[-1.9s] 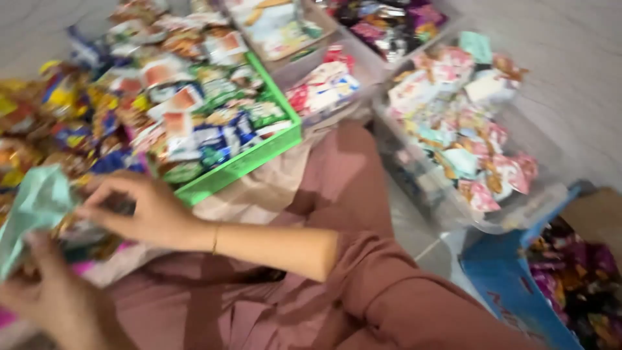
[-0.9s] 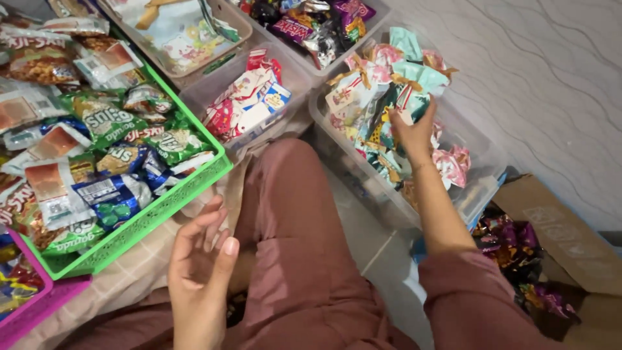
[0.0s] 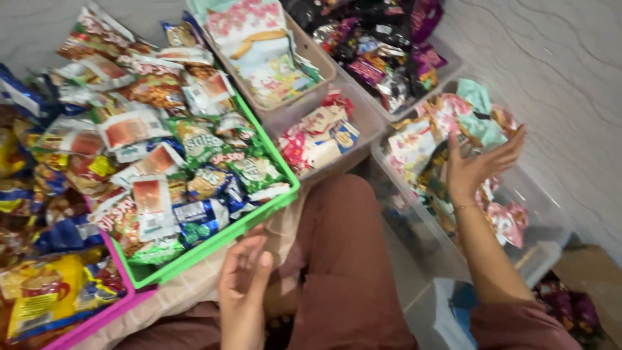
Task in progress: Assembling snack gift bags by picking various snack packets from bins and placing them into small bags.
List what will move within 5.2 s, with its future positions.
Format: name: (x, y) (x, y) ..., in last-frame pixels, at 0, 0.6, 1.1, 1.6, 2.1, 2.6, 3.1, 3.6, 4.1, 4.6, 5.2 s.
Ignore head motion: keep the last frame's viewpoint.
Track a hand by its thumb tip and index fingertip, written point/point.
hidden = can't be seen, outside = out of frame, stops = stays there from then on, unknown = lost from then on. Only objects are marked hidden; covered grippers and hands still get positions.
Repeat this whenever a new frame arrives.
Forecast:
pink floral drawstring gift bag: (258, 51) (250, 51) (249, 50) (230, 103) (303, 149) (302, 163) (311, 181) (341, 152) (343, 135) (311, 114) (287, 118)
purple and black snack packet: (428, 64) (428, 64) (428, 64) (428, 64) (428, 64) (428, 64) (428, 64) (420, 68) (434, 48) (371, 113) (346, 139)
left hand: (269, 261)/(263, 243) (254, 255)/(246, 240) (261, 235)/(257, 222) (233, 122)/(251, 127) (262, 197)/(241, 213) (271, 226)/(298, 189) (285, 219)/(300, 167) (316, 170)/(323, 129) (318, 142)/(327, 107) (313, 134)/(324, 91) (303, 157)/(313, 116)
right hand: (448, 131)/(519, 130) (264, 29)/outside outside (264, 112)/(257, 78) (333, 114)/(334, 99) (341, 143)/(341, 137) (343, 241)/(335, 222) (439, 58)/(419, 44) (435, 61)/(441, 28) (368, 138)/(373, 83) (369, 161)/(350, 130)

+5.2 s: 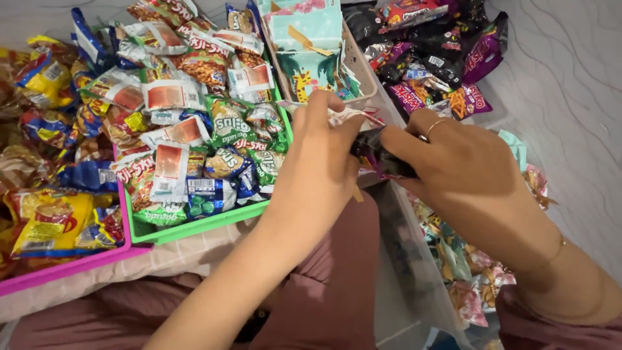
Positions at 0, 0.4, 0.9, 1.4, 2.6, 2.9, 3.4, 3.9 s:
pink floral drawstring gift bag: (335, 119) (289, 103) (254, 86) (250, 143) (185, 185) (151, 196) (39, 199) (19, 158)
purple and black snack packet: (384, 154) (375, 140) (352, 173) (325, 175) hidden hidden (32, 203) (13, 164)
left hand: (343, 159)/(364, 124) (329, 166)/(354, 116) (310, 178)/(306, 152) (289, 207)/(283, 209) (222, 242)/(231, 220) (207, 271)/(206, 237) outside outside
right hand: (403, 180)/(395, 146) (370, 164)/(365, 94) (325, 194)/(343, 130) (285, 171)/(320, 140) (270, 239)/(245, 210) (224, 252)/(197, 210) (151, 108)/(119, 108) (182, 62)/(165, 36)

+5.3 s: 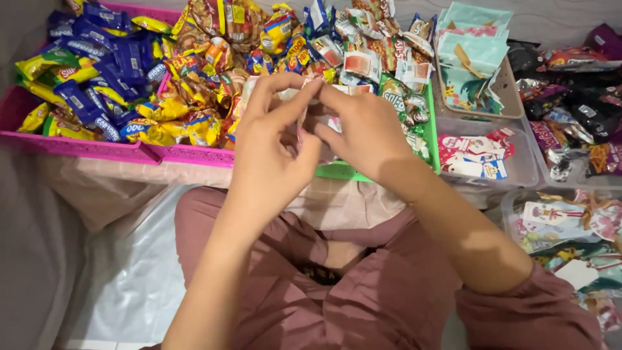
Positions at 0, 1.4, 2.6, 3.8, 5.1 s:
pink floral drawstring gift bag: (296, 115) (233, 104) (228, 105) (273, 100) outside
yellow Migelas noodle packet: hidden hidden (317, 26) (264, 90) outside
left hand: (305, 136)/(325, 89) (184, 111)/(215, 81) (206, 98)/(207, 56) (247, 105)/(253, 49) outside
right hand: (321, 126)/(313, 99) (295, 72)/(275, 74) (311, 29)/outside (335, 143)/(278, 114) (92, 125)/(79, 119)

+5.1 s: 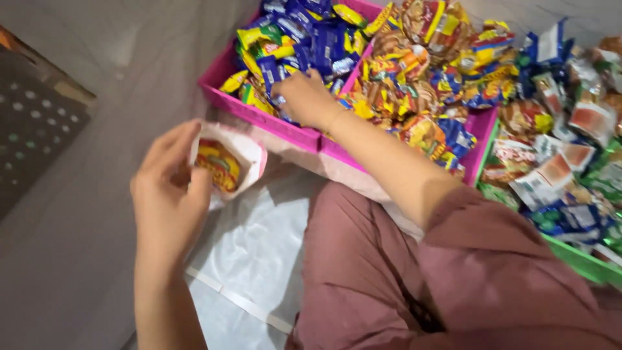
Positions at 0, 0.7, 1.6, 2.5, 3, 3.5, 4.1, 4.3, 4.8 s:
pink floral drawstring gift bag: (228, 163) (257, 150) (483, 157) (502, 162) (484, 160) (484, 156) (510, 146) (536, 145) (515, 144)
yellow Migelas noodle packet: (218, 163) (251, 153) hidden (516, 153) hidden hidden hidden hidden (492, 138)
small blue wafer packet: (284, 97) (297, 81) (497, 197) (525, 159) (526, 156) (526, 153) (543, 147) (539, 144) (517, 143)
left hand: (196, 176)/(200, 128) (227, 164)/(232, 117) (448, 161)/(473, 103) (482, 166)/(484, 159) (468, 151)/(473, 143) (493, 162)/(499, 152) (512, 155)/(519, 146) (507, 149)/(515, 141) (485, 178)/(468, 188)
right hand: (284, 107)/(275, 99) (284, 89)/(297, 74) (497, 216)/(475, 188) (525, 149)/(496, 159) (517, 150)/(500, 148) (499, 158)/(503, 140) (525, 161)/(528, 136) (569, 155)/(571, 167) (499, 173)/(479, 197)

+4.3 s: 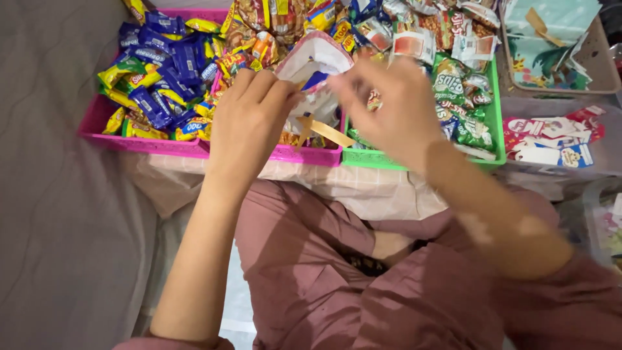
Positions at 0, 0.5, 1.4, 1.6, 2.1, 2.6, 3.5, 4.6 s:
pink floral drawstring gift bag: (313, 83) (330, 87) (324, 135) (319, 136) (327, 143) (333, 147) (330, 147) (336, 147)
small blue wafer packet: (315, 81) (337, 85) hidden hidden hidden (341, 165) (341, 164) hidden
left hand: (297, 95)/(293, 87) (312, 126)/(332, 138) (339, 154)/(356, 151) (333, 160)/(349, 151) (351, 179)/(361, 172) (366, 193)/(365, 192) (364, 197)/(361, 196) (359, 190)/(358, 181)
right hand: (335, 82)/(348, 90) (325, 117)/(322, 143) (358, 192)/(349, 214) (370, 208)/(372, 231) (386, 192)/(380, 182) (361, 181)/(372, 182) (360, 178)/(352, 174) (365, 177)/(370, 170)

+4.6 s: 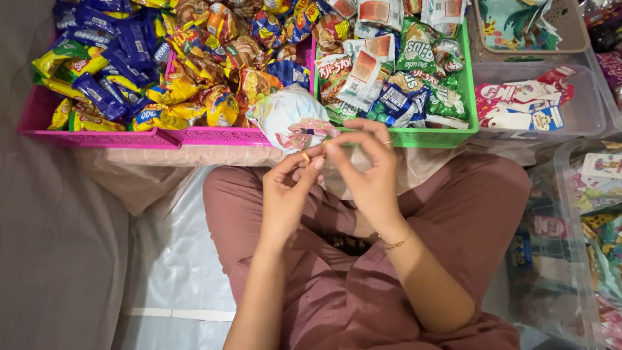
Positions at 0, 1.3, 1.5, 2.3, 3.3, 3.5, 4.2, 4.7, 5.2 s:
pink floral drawstring gift bag: (292, 119) (282, 100) (279, 90) (271, 90) (272, 93) (274, 92) (276, 93) stops
small paper gift tag: hidden hidden hidden (544, 90) (534, 96) (527, 100) (550, 106) (456, 114) (311, 110)
left hand: (322, 163)/(320, 154) (298, 130)/(271, 144) (292, 117)/(268, 141) (283, 119)/(259, 132) (287, 122)/(260, 131) (288, 122)/(262, 133) (292, 124)/(266, 136) (300, 123)/(275, 130) (298, 116)/(269, 131)
right hand: (326, 149)/(331, 141) (411, 140)/(419, 122) (515, 100)/(520, 91) (549, 92)/(554, 87) (539, 121)/(538, 111) (539, 120)/(536, 114) (549, 109)/(553, 108) (484, 100)/(491, 90) (314, 113)/(315, 103)

